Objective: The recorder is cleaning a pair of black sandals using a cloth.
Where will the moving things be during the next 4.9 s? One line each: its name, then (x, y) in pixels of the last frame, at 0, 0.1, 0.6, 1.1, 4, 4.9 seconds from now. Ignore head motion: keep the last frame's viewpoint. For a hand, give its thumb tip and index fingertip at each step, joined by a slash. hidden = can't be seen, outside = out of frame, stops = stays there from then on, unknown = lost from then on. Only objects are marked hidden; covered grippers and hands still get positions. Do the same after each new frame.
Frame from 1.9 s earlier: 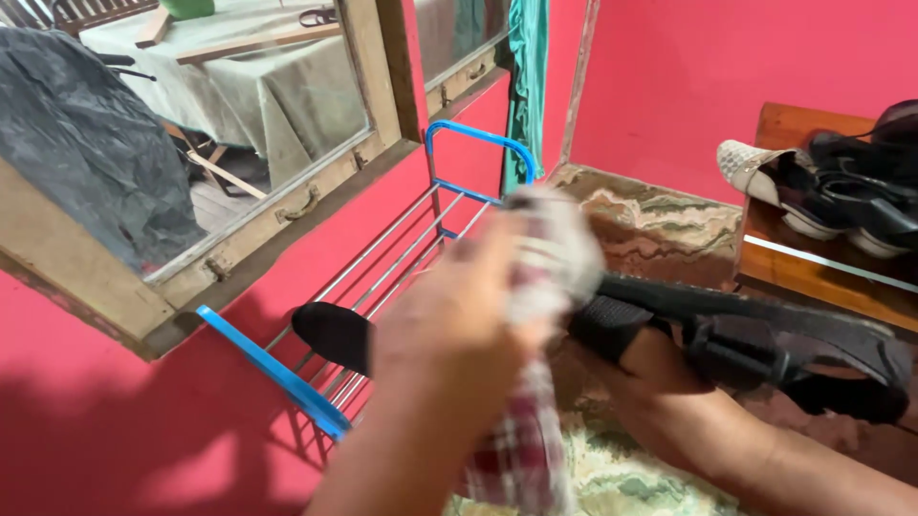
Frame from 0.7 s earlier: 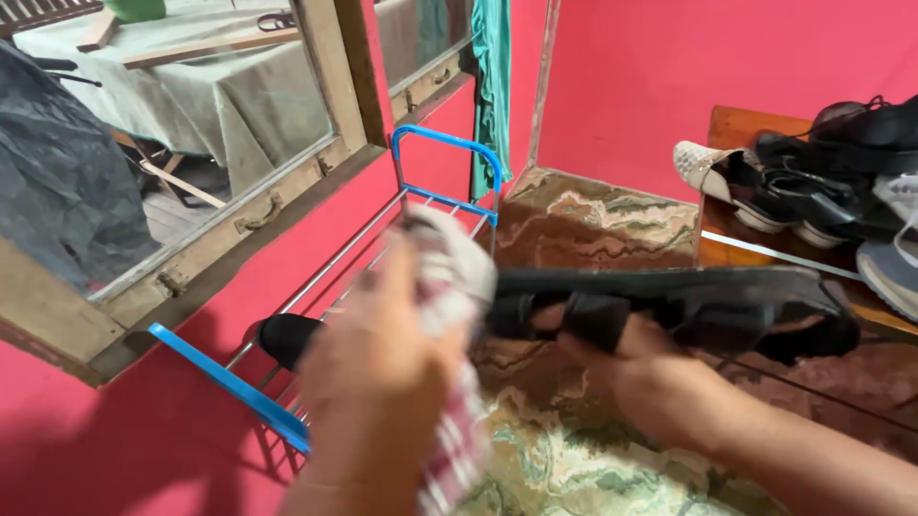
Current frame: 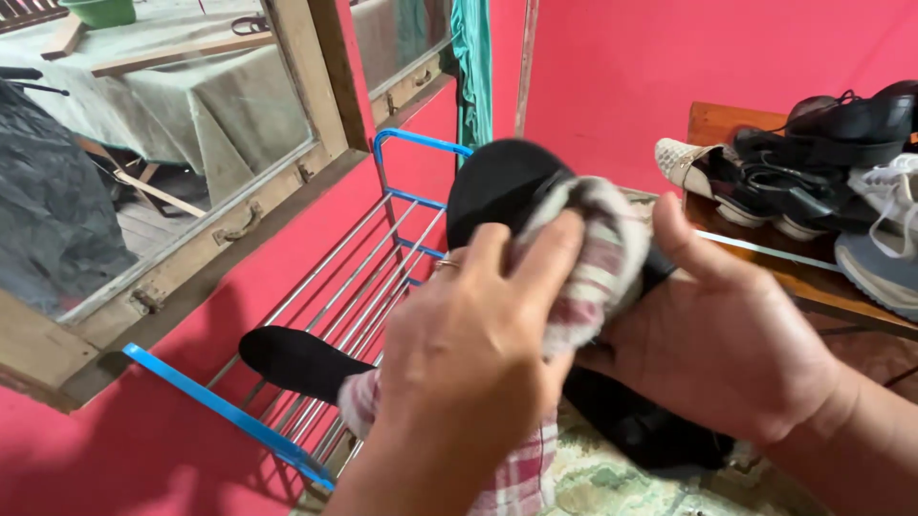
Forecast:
black strap sandal: (591, 337) (593, 302) (625, 256) (644, 272) hidden (571, 361)
red and white plaid cloth: (581, 287) (480, 278) (509, 345) (534, 362) (542, 241) (476, 352)
left hand: (539, 278)/(508, 183) (504, 295)/(472, 191) (530, 281)/(439, 222) (555, 383)/(491, 324) (529, 274)/(505, 240) (502, 307)/(457, 246)
right hand: (661, 202)/(544, 234) (668, 206)/(559, 237) (730, 175)/(686, 197) (758, 184)/(681, 180) unknown

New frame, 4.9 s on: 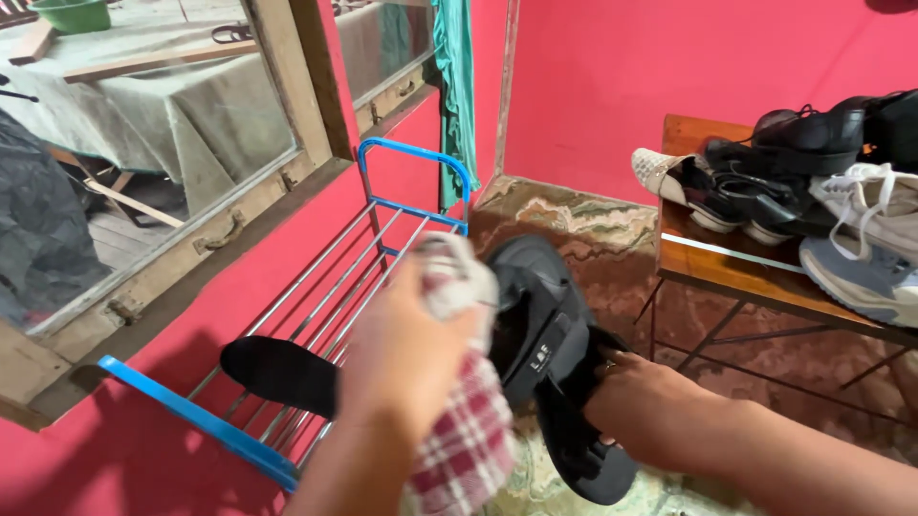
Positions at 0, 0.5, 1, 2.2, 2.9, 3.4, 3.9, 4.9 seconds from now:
black strap sandal: (556, 365) (572, 339) (640, 282) (610, 211) (685, 200) (686, 211) (625, 290) (681, 285)
red and white plaid cloth: (462, 358) (428, 338) (499, 270) (676, 320) (560, 286) (577, 300) (472, 232) (423, 278)
left hand: (488, 313)/(443, 252) (454, 302)/(407, 268) (494, 264)/(429, 201) (675, 328)/(649, 272) (578, 337)/(503, 261) (573, 327)/(512, 245) (514, 212)/(482, 164) (456, 264)/(413, 228)
right hand: (616, 433)/(611, 429) (615, 423)/(609, 410) (569, 322)/(555, 307) (737, 168)/(652, 214) (763, 170)/(735, 171) (744, 181)/(711, 177) (658, 216)/(622, 222) (603, 335)/(610, 312)

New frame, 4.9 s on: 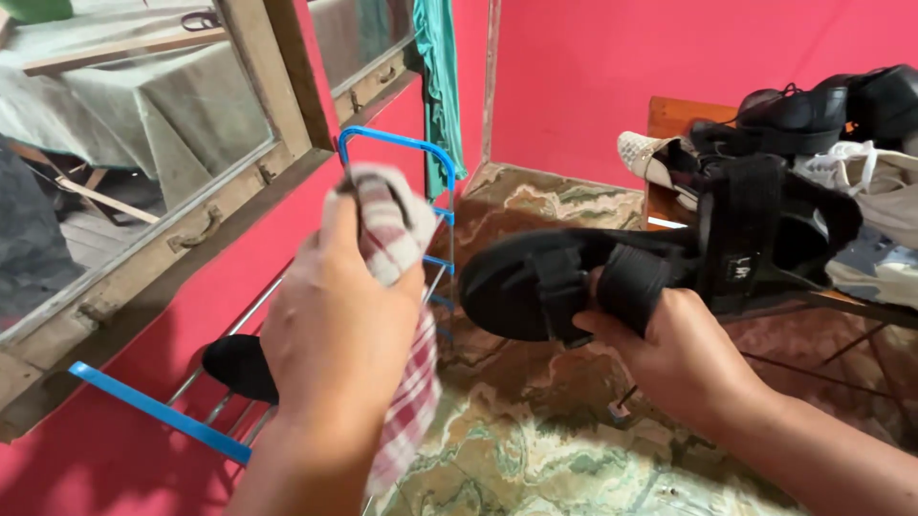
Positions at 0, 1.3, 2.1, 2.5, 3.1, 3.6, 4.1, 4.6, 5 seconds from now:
black strap sandal: (660, 269) (578, 310) (519, 316) (509, 271) (545, 265) (564, 249) (569, 267) (569, 347) (603, 314)
red and white plaid cloth: (399, 272) (529, 287) (471, 382) (483, 342) (462, 323) (542, 318) (453, 309) (482, 377) (444, 375)
left hand: (432, 257)/(387, 221) (510, 246)/(474, 193) (482, 397)/(407, 327) (490, 367)/(396, 281) (486, 322)/(378, 267) (547, 347)/(473, 259) (485, 302)/(398, 276) (471, 326)/(376, 306) (462, 333)/(388, 290)
right hand: (585, 323)/(591, 299) (574, 249)/(545, 246) (563, 235)/(520, 251) (542, 220)/(500, 234) (598, 194)/(544, 207) (608, 193)/(541, 202) (614, 197)/(567, 193) (570, 301)/(533, 306) (536, 337)/(524, 309)

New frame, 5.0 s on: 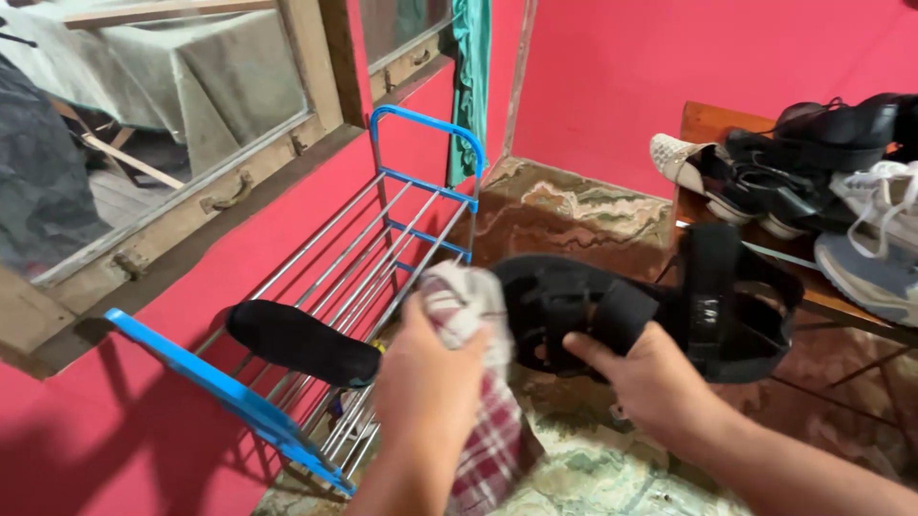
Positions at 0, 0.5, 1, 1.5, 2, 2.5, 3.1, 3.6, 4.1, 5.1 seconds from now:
black strap sandal: (638, 315) (685, 310) (620, 299) (657, 231) (620, 235) (660, 232) (576, 303) (609, 296) (595, 308) (609, 302)
red and white plaid cloth: (476, 358) (537, 284) (517, 351) (538, 286) (453, 322) (554, 280) (428, 240) (491, 288) (421, 287) (514, 351)
left hand: (499, 319)/(426, 269) (523, 315)/(458, 244) (544, 328)/(463, 275) (546, 328)/(470, 266) (495, 327)/(450, 270) (524, 318)/(473, 250) (459, 283)/(407, 216) (488, 283)/(461, 225) (438, 315)/(389, 282) (536, 365)/(494, 291)
right hand: (567, 331)/(557, 302) (582, 345)/(582, 330) (640, 241)/(600, 245) (690, 218)/(657, 216) (655, 226)/(632, 217) (668, 241)/(628, 228) (607, 257)/(576, 260) (538, 323)/(541, 304) (535, 360)/(533, 331) (565, 386)/(581, 389)

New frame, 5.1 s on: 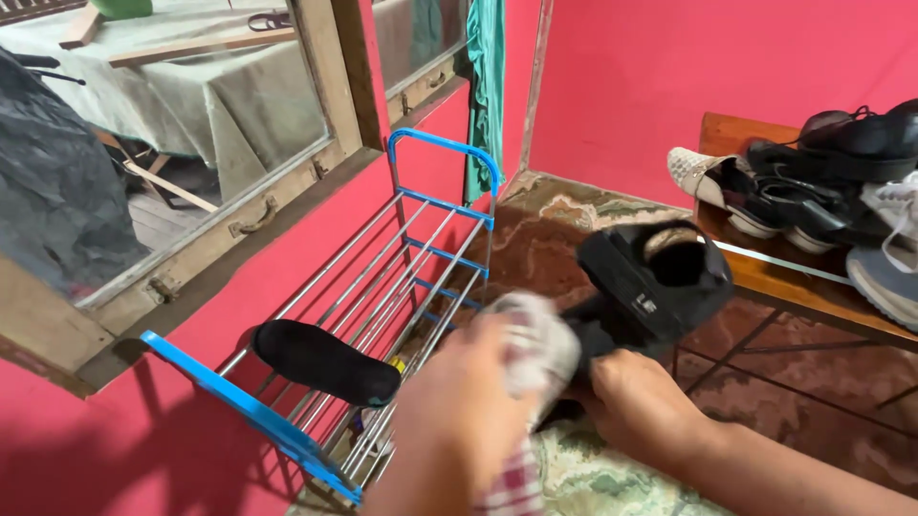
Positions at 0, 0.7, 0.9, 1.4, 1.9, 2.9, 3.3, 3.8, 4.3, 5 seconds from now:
black strap sandal: (624, 315) (626, 298) (607, 314) (651, 307) (658, 308) (632, 313) (635, 298) (653, 256) (669, 244) (616, 257)
red and white plaid cloth: (528, 365) (546, 378) (469, 323) (570, 342) (539, 334) (565, 304) (577, 348) (507, 357) (494, 307) (484, 341)
left hand: (550, 379)/(508, 306) (554, 354)/(512, 313) (486, 315)/(452, 290) (549, 334)/(516, 296) (538, 346)/(520, 290) (553, 325)/(495, 241) (577, 377)/(522, 288) (541, 355)/(485, 286) (521, 334)/(437, 273) (524, 349)/(464, 289)
right hand: (581, 400)/(598, 403) (582, 399)/(596, 381) (587, 378)/(595, 367) (604, 375)/(610, 365) (602, 342)/(601, 326) (664, 238)/(608, 247) (707, 232)/(656, 238) (721, 228)/(679, 232) (723, 218)/(692, 223) (673, 235)/(655, 235)

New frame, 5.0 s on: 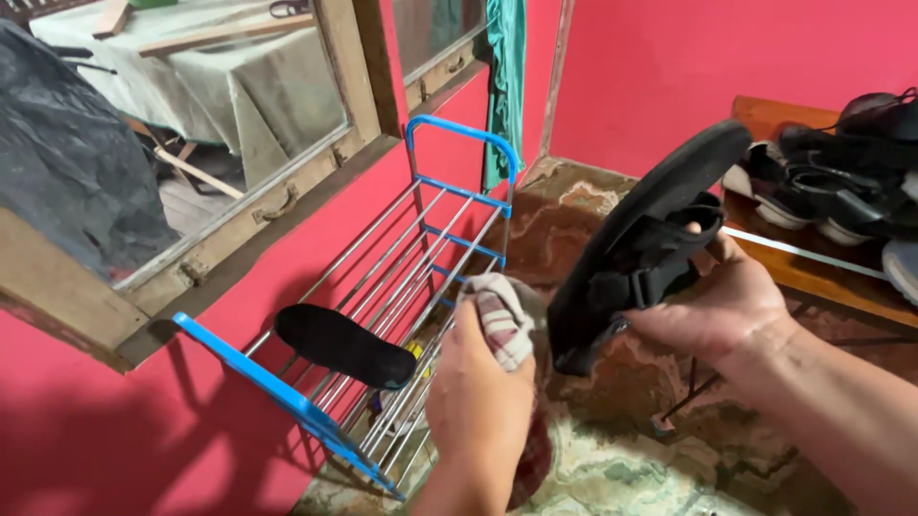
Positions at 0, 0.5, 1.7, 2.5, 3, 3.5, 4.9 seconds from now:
black strap sandal: (643, 251) (577, 279) (579, 319) (611, 299) (608, 309) (599, 341) (717, 285)
red and white plaid cloth: (505, 337) (452, 367) (466, 305) (503, 309) (520, 325) (548, 327) (679, 261)
left hand: (545, 346)/(485, 284) (479, 360)/(403, 318) (487, 311)/(400, 263) (528, 336)/(464, 274) (519, 347)/(436, 275) (539, 341)/(471, 267) (638, 268)/(607, 211)
right hand: (704, 228)/(685, 229) (656, 197)/(602, 179) (593, 233)/(525, 234) (573, 265)/(543, 254) (579, 269)/(565, 281) (593, 253)/(530, 262) (634, 308)/(605, 274)

